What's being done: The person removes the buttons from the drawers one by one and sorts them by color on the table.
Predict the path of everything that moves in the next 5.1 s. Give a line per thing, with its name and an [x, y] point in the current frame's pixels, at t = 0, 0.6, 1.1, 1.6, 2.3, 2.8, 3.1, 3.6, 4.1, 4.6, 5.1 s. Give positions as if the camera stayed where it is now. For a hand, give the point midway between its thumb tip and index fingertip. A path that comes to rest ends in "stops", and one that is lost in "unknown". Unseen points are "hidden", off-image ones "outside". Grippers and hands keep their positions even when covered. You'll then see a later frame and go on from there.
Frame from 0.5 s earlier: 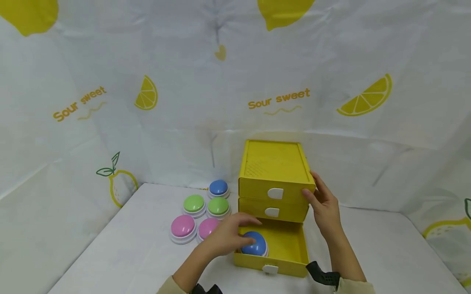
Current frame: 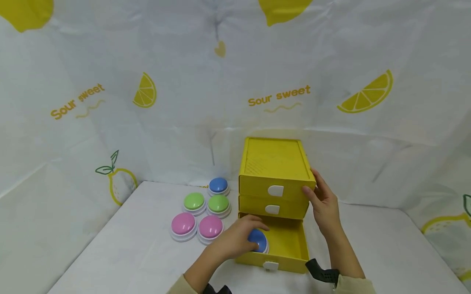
blue button with white base: [255, 241] [257, 241] [261, 242] [264, 243] [264, 240] [258, 235] [243, 230] [213, 202] [201, 181] [197, 179] [199, 183]
left hand: [269, 240] [275, 242] [278, 244] [275, 245] [277, 243] [270, 235] [253, 228] [219, 198] [205, 176] [201, 174] [200, 179]

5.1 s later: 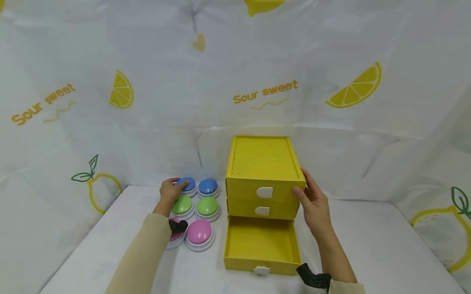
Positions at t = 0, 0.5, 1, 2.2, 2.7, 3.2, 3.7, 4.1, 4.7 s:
yellow drawer with white handle: [263, 246] [263, 246] [263, 246] [263, 246] [263, 246] [263, 246] [264, 245] [262, 241] [262, 230]
left hand: [188, 181] [190, 181] [189, 182] [209, 206] [233, 247] [260, 273] [264, 270] [263, 265] [263, 242]

